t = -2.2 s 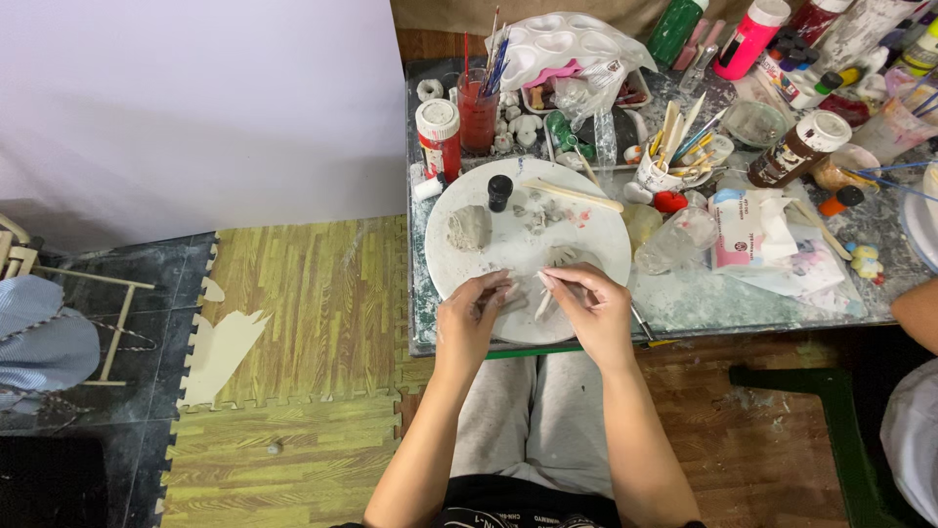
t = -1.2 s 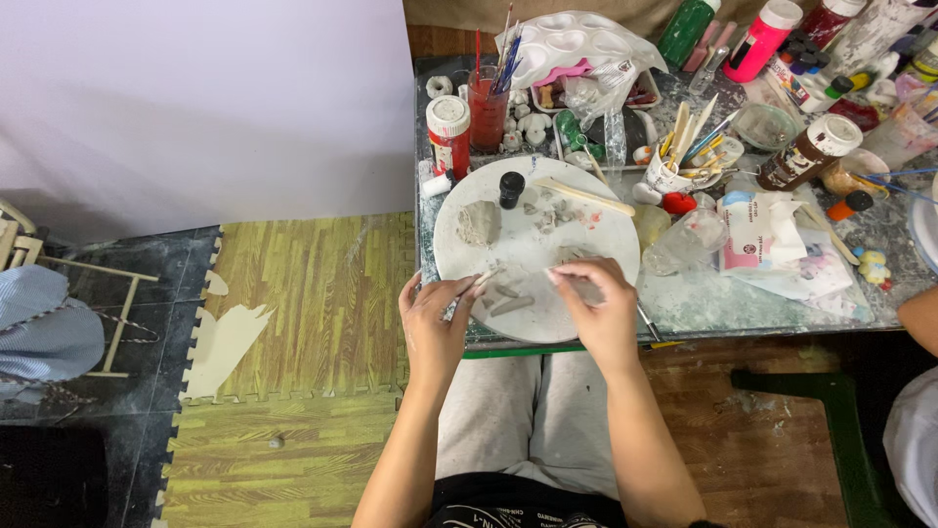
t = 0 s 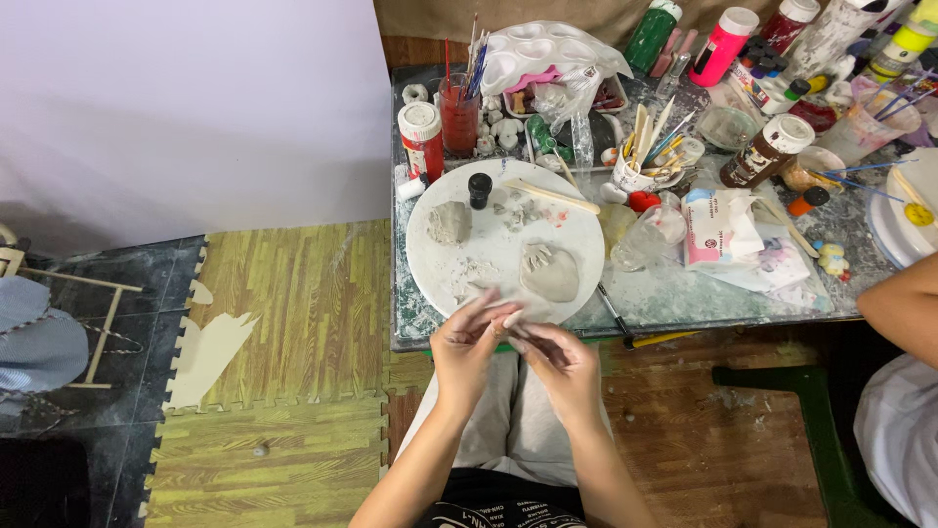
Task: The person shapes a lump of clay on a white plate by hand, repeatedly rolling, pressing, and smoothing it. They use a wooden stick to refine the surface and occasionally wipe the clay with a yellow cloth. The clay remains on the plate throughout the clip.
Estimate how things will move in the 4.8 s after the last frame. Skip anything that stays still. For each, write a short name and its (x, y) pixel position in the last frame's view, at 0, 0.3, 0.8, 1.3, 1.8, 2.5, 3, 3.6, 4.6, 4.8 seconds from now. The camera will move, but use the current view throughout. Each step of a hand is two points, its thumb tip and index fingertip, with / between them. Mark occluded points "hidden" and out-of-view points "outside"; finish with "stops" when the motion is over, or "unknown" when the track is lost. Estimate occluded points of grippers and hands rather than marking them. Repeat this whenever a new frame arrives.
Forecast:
thin rolled gray clay strip: (509, 323) (527, 332) hidden hidden hidden (497, 307) (480, 302) (488, 294) (484, 299) (479, 296)
left hand: (505, 316)/(497, 283) (512, 323)/(472, 268) (530, 319)/(535, 277) (487, 314)/(503, 250) (499, 278)/(524, 238) (459, 266)/(498, 223) (452, 268)/(483, 216) (445, 253)/(481, 210) (439, 245)/(482, 198) (441, 247)/(493, 202)
right hand: (527, 349)/(527, 329) (535, 342)/(536, 327) (555, 344)/(542, 280) (545, 350)/(516, 274) (531, 335)/(549, 256) (556, 351)/(545, 278) (472, 368)/(493, 290) (518, 339)/(525, 277) (475, 366)/(494, 287) (476, 357)/(501, 276)

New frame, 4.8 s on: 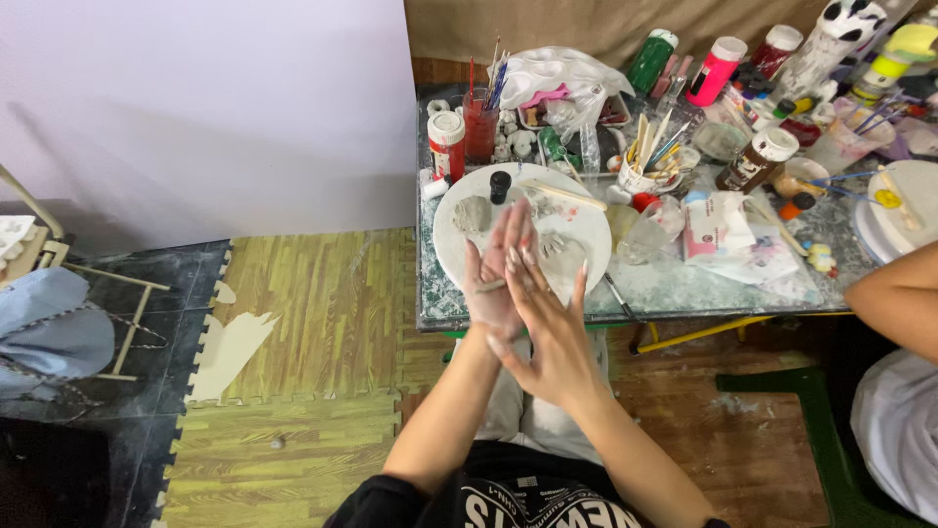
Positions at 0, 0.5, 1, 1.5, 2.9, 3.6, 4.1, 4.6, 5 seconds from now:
thin rolled gray clay strip: (495, 285) (501, 304) (502, 317) (498, 324) (542, 328) (563, 254) (567, 255) (618, 261) (593, 287)
flat textured gray clay slab: (564, 258) (564, 258) (564, 258) (564, 258) (564, 258) (564, 258) (564, 258) (563, 262) (537, 280)
left hand: (462, 241)/(509, 202) (467, 244)/(524, 212) (468, 248)/(517, 217) (467, 253)/(511, 223) (474, 274)/(506, 250) (546, 261)/(558, 237) (553, 265)/(561, 246) (571, 297)/(551, 243) (538, 295)/(538, 253)
right hand: (494, 338)/(517, 264) (490, 355)/(511, 274) (558, 325)/(543, 274) (531, 312)/(530, 298) (551, 326)/(566, 311) (584, 269)/(579, 255) (581, 271)/(581, 257) (623, 276)/(630, 260) (605, 298)/(606, 281)

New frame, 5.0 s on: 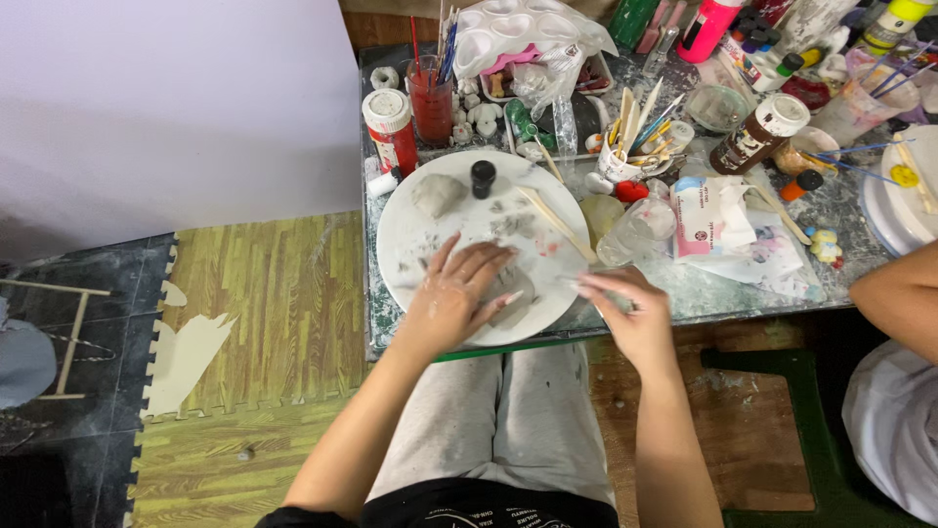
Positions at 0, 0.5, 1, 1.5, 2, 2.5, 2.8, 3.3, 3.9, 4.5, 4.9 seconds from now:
thin rolled gray clay strip: (573, 283) (561, 288) (548, 293) (535, 298) hidden hidden hidden hidden hidden hidden (558, 296)
flat textured gray clay slab: (504, 295) (491, 295) (494, 300) (470, 292) stops
left hand: (511, 298)/(509, 250) (509, 308)/(519, 269) (521, 312)/(527, 275) (498, 310)/(508, 280) (526, 340)/(524, 297) (516, 342)/(504, 292) (523, 345)/(504, 295) (527, 340)/(494, 288) (532, 339)/(495, 290) (556, 348)/(520, 291) (515, 323)/(508, 278)
right hand: (586, 295)/(587, 276) (547, 316)/(559, 276) (554, 303)/(557, 273) (551, 308)/(551, 287) (542, 320)/(536, 297) (527, 331)/(529, 285) (529, 337)/(534, 289) (522, 322)/(534, 276) (540, 322)/(541, 278) (546, 308)/(550, 264) (568, 323)/(568, 280)

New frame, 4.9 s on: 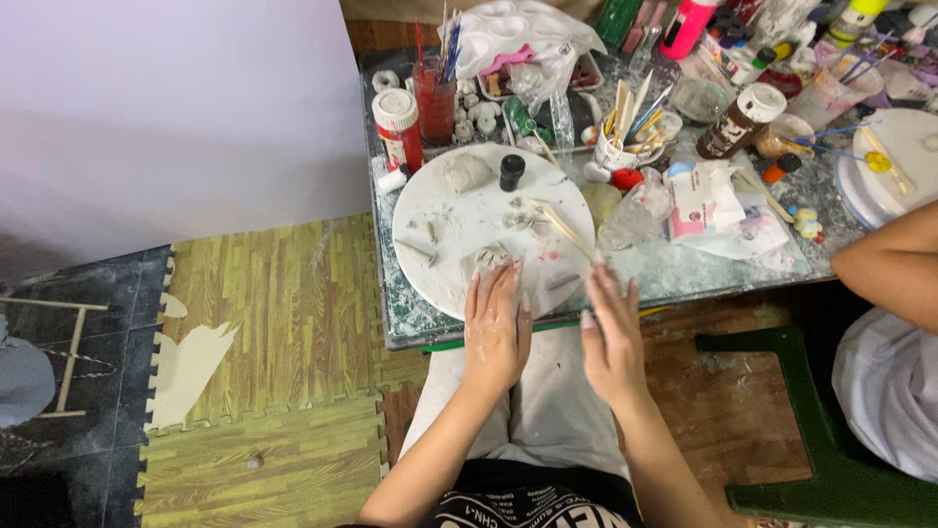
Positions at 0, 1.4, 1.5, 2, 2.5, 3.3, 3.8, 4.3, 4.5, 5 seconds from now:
thin rolled gray clay strip: (563, 282) hidden hidden hidden hidden hidden (546, 279) (528, 268) (526, 267) (536, 279)
left hand: (522, 309)/(514, 267) (533, 295)/(519, 255) (535, 302)/(518, 260) (532, 305)/(519, 260) (540, 307)/(524, 261) (517, 315)/(525, 276) (457, 280)/(454, 245) (467, 283)/(472, 248) (473, 284)/(478, 246) (511, 294)/(526, 249)
right hand: (574, 307)/(572, 266) (550, 306)/(544, 266) (550, 305)/(546, 267) (550, 305)/(555, 262) (553, 305)/(554, 263) (562, 298)/(557, 284) (556, 284)/(559, 270) (530, 272)/(536, 263) (532, 274)/(535, 263) (539, 296)/(544, 273)

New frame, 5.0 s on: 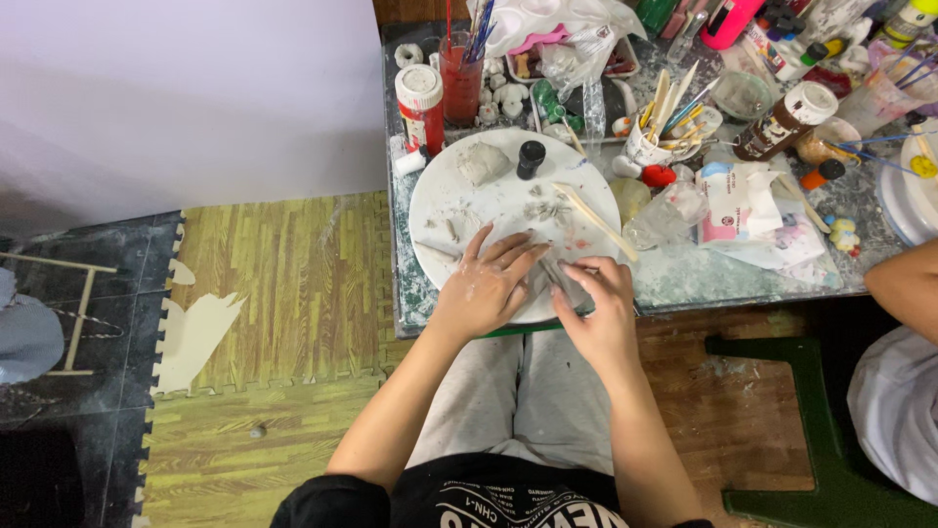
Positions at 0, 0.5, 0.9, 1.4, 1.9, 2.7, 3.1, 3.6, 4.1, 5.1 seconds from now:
left hand: (525, 288)/(544, 243) (530, 286)/(546, 245) (539, 292)/(549, 252) (542, 294)/(555, 257) (543, 296)/(554, 254) (544, 295)/(563, 260) (543, 295)/(558, 256) (535, 291)/(537, 231) (535, 289)/(539, 231) (542, 296)/(550, 255)
right hand: (554, 292)/(561, 269) (560, 294)/(562, 277) (559, 307)/(563, 279) (548, 320)/(560, 279) (549, 314)/(561, 274) (563, 322)/(577, 280) (550, 327)/(573, 281) (549, 320)/(571, 277) (556, 281)/(581, 260) (556, 308)/(564, 276)

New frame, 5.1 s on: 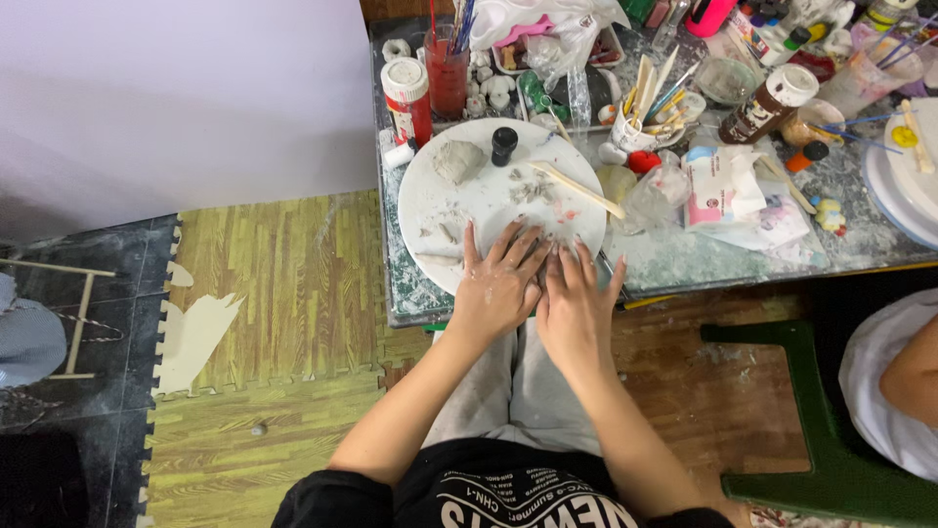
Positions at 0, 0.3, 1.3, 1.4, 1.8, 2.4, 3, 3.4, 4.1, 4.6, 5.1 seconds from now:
left hand: (535, 285)/(541, 244) (535, 281)/(539, 233) (534, 288)/(545, 231) (531, 287)/(545, 230) (529, 283)/(516, 216) (537, 288)/(501, 211) (547, 300)/(532, 237) (547, 299)/(525, 231) (553, 281)/(530, 227) (550, 279)/(547, 238) (546, 280)/(547, 238)
right hand: (549, 297)/(556, 265) (552, 285)/(557, 243) (554, 286)/(576, 239) (547, 288)/(568, 241) (558, 277)/(557, 226) (572, 267)/(569, 222) (555, 280)/(559, 250) (552, 270)/(552, 257) (558, 266)/(563, 253) (556, 280)/(556, 262) (551, 306)/(577, 253)

